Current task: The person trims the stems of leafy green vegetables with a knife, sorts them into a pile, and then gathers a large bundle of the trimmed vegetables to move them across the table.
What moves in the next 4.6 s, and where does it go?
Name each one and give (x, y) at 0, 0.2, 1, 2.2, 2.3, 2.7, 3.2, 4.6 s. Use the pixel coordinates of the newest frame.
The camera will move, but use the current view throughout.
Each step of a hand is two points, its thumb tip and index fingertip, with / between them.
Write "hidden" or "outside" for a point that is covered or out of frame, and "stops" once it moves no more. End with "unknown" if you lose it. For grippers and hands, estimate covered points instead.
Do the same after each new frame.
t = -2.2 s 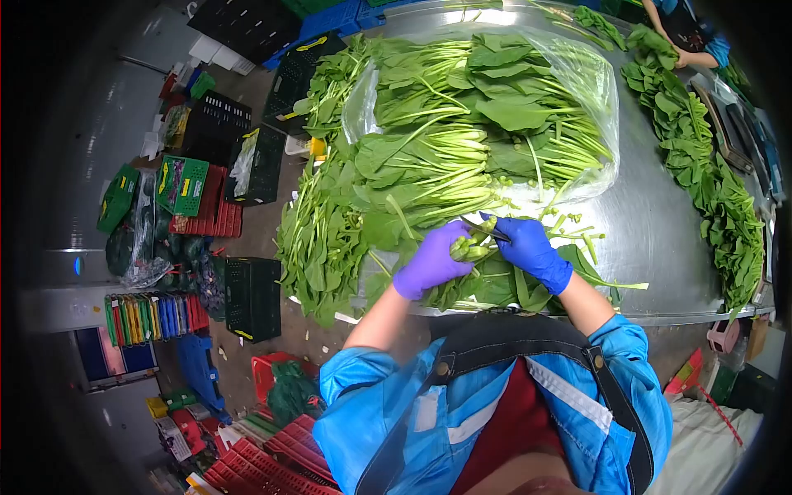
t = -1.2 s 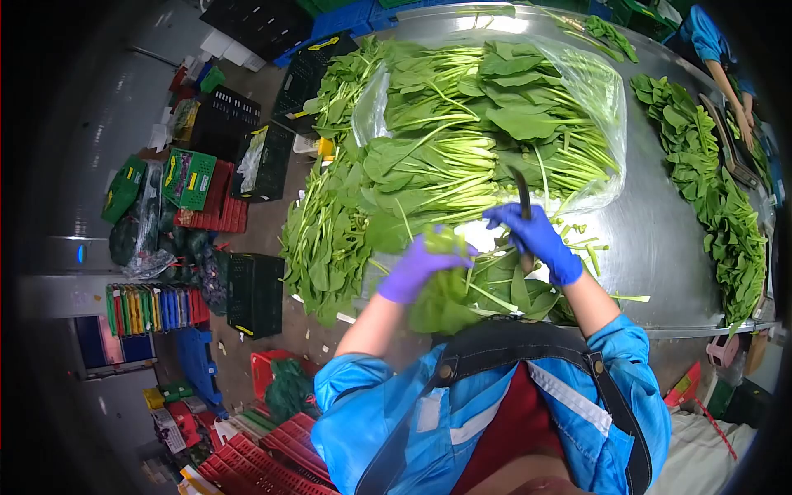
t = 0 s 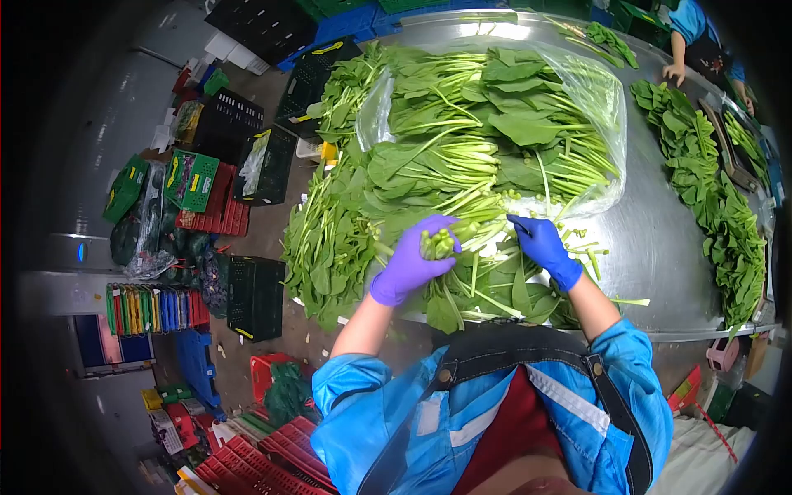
curved knife with wooden handle: (522, 228) (509, 224) (572, 218) (635, 207) (670, 203) (675, 196) (680, 188) (511, 249)
bunch of leafy greens: (441, 266) (457, 264) (353, 241) (619, 228) (651, 210) (692, 147) (693, 138) hidden
left hand: (456, 263)/(461, 225) (469, 261)/(472, 226) (278, 239)/(280, 210) (617, 162)/(614, 159) (629, 155)/(627, 146) (594, 229)/(593, 224) (535, 284)/(547, 253) (498, 258)/(498, 253)
right hand: (515, 230)/(506, 211) (483, 241)/(478, 220) (554, 224)/(544, 215) (613, 232)/(604, 205) (652, 212)/(641, 198) (700, 158)/(704, 161) (664, 185)/(662, 173) (510, 257)/(510, 249)

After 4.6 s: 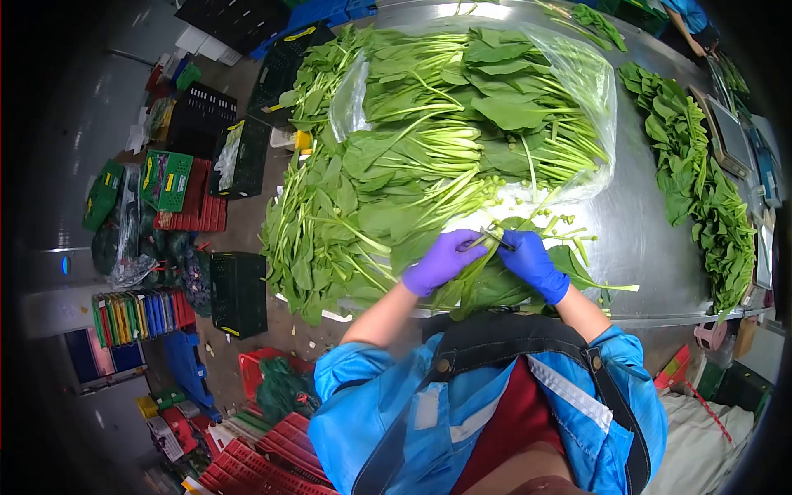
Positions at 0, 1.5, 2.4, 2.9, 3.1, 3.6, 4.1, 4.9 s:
curved knife with wooden handle: (497, 240) (511, 232) (522, 219) (491, 210) (506, 210) (517, 202) (531, 216) (515, 215)
bunch of leafy greens: (476, 270) (475, 257) (448, 214) (454, 228) (442, 227) (395, 222) (436, 231) (453, 243)
left hand: (486, 252)/(484, 246) (494, 247)/(488, 232) (461, 195)/(459, 184) (472, 233)/(466, 215) (463, 235)/(454, 217) (445, 211)/(431, 192) (468, 231)/(465, 213) (464, 259)/(465, 232)
right hand: (497, 248)/(496, 240) (514, 241)/(507, 227) (510, 232)/(511, 231) (490, 215)/(486, 200) (504, 218)/(498, 201) (488, 204)/(488, 213) (511, 211)/(503, 204) (490, 231)/(487, 213)

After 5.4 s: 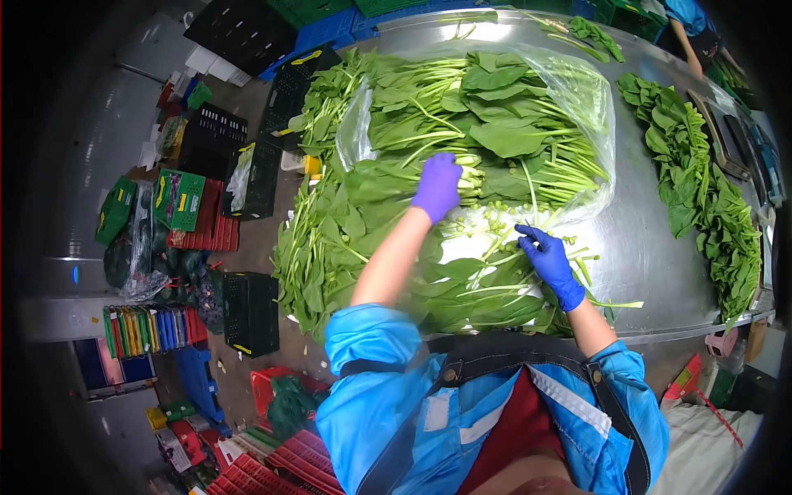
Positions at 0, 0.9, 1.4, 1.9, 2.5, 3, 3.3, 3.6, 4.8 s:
curved knife with wooden handle: (530, 238) (504, 235) (517, 236) (531, 225) (583, 215) (523, 237) (507, 246) (495, 256) (533, 233)
bunch of leafy greens: (421, 198) (488, 262) (489, 259) (475, 272) (419, 261) (474, 295) (483, 283) (470, 295) (446, 275)
left hand: (449, 192)/(454, 177) (481, 274)/(496, 240) (488, 265)/(495, 241) (481, 279)/(492, 247) (405, 260)/(401, 230) (475, 304)/(493, 289) (480, 297)/(500, 271) (471, 312)/(491, 285) (443, 269)/(446, 247)
right hand: (522, 242)/(519, 228) (510, 241)/(501, 218) (505, 245)/(499, 223) (530, 244)/(531, 219) (554, 215)/(549, 198) (508, 254)/(497, 242) (516, 251)/(507, 222) (503, 259)/(488, 230) (513, 247)/(505, 243)

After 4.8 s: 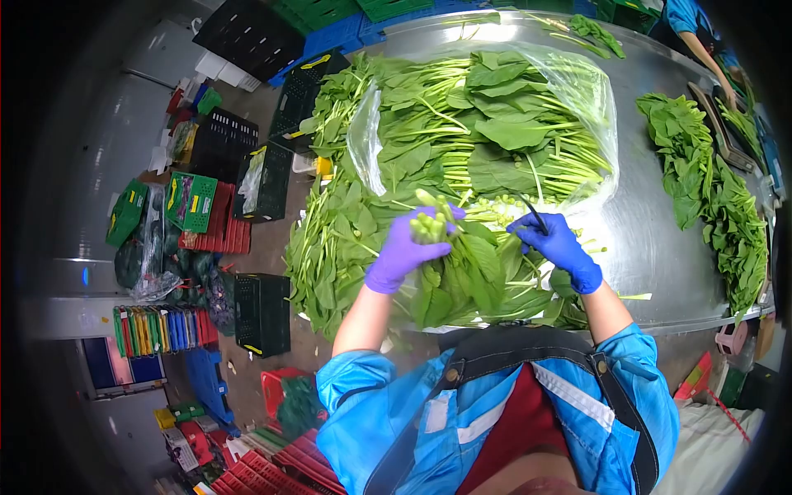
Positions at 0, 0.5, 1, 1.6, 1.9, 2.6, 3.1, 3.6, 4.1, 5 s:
curved knife with wooden handle: (537, 219) (517, 227) (521, 233) (597, 210) (623, 202) (589, 221) (567, 233) (536, 234) (521, 220) hidden
bunch of leafy greens: (452, 254) (464, 252) (461, 249) (550, 236) (612, 229) (687, 142) (687, 155) (687, 155) (687, 155) hidden
bunch of leafy greens: hidden hidden hidden hidden hidden hidden (497, 247) (446, 270) (474, 264) (472, 103)
clear plastic bag: (585, 106) (585, 106) (585, 106) (585, 106) (585, 106) (585, 106) (585, 106) (585, 106) (585, 106) (594, 92)
left hand: (450, 251)/(452, 231) (473, 251)/(471, 216) (463, 235)/(461, 197) (530, 215)/(537, 190) (617, 165)/(606, 145) (494, 229)/(494, 222) (519, 233)/(514, 210) (471, 255)/(472, 241) (489, 236)/(474, 195) (498, 88)/(468, 47)
right hand: (518, 234)/(510, 231) (487, 246)/(482, 226) (488, 233)/(485, 212) (574, 247)/(589, 184) (595, 226)/(595, 192) (679, 125)/(683, 120) (562, 238)/(555, 221) (527, 241)/(519, 225) (500, 242)/(499, 232) (595, 44)/(604, 35)

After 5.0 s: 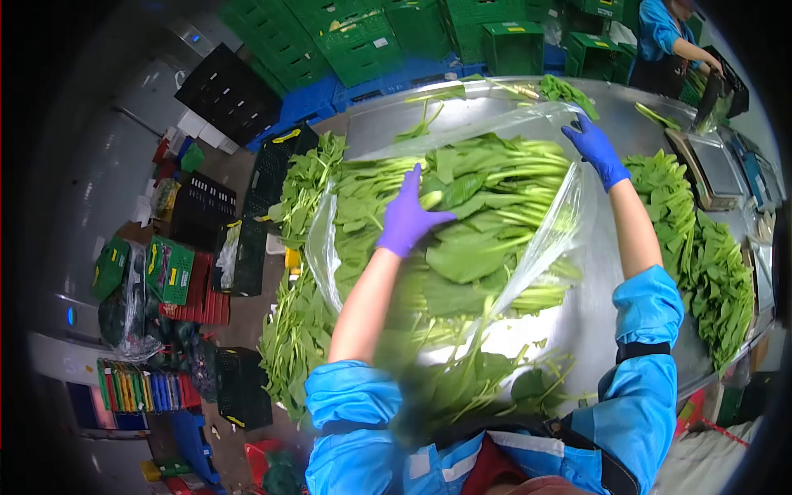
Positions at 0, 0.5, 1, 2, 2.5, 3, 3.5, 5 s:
curved knife with wooden handle: hidden hidden hidden (565, 386) (557, 402) (549, 409) (535, 371) (528, 381)
bunch of leafy greens: (421, 235) (437, 229) (398, 367) (511, 400) (494, 418) (507, 438) (492, 400) (484, 408)
clear plastic bag: (563, 186) (576, 271) (579, 263) stops
left hand: (450, 213)/(417, 163) (455, 216)/(450, 171) (401, 349)/(412, 321) (521, 400)/(525, 384) (509, 426)/(509, 404) (519, 445)/(530, 420) (510, 399)/(510, 384) (491, 415)/(497, 392)
right hand: (566, 130)/(577, 114) (599, 302)/(599, 271) (603, 281)/(605, 261) (563, 387)/(561, 374) (536, 410)/(538, 392) (521, 425)/(524, 425) (530, 378)/(528, 366) (520, 396)/(519, 383)

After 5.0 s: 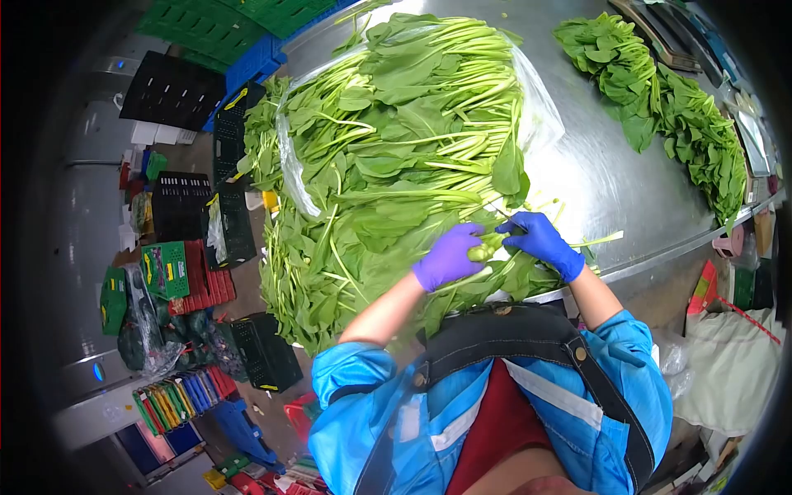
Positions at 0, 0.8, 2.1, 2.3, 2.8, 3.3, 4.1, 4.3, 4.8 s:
curved knife with wooden handle: (512, 223) (512, 228) (495, 207) (501, 217) (505, 212) (502, 205) (563, 120) (639, 89) hidden
bunch of leafy greens: (473, 260) (477, 263) (453, 275) (454, 263) (443, 275) (430, 273) (527, 166) (599, 110) (604, 51)
left hand: (483, 266)/(482, 240) (486, 275)/(484, 251) (455, 283)/(475, 238) (462, 270)/(473, 234) (452, 287)/(468, 242) (436, 263)/(437, 229) (545, 83)/(531, 66) (557, 86)/(536, 66) (503, 248)/(499, 235)
right hand: (509, 241)/(503, 228) (495, 247)/(482, 222) (481, 244)/(472, 222) (492, 225)/(489, 195) (488, 224)/(482, 206) (478, 232)/(477, 221) (536, 152)/(521, 130) (614, 90)/(602, 85) (616, 43)/(626, 39)

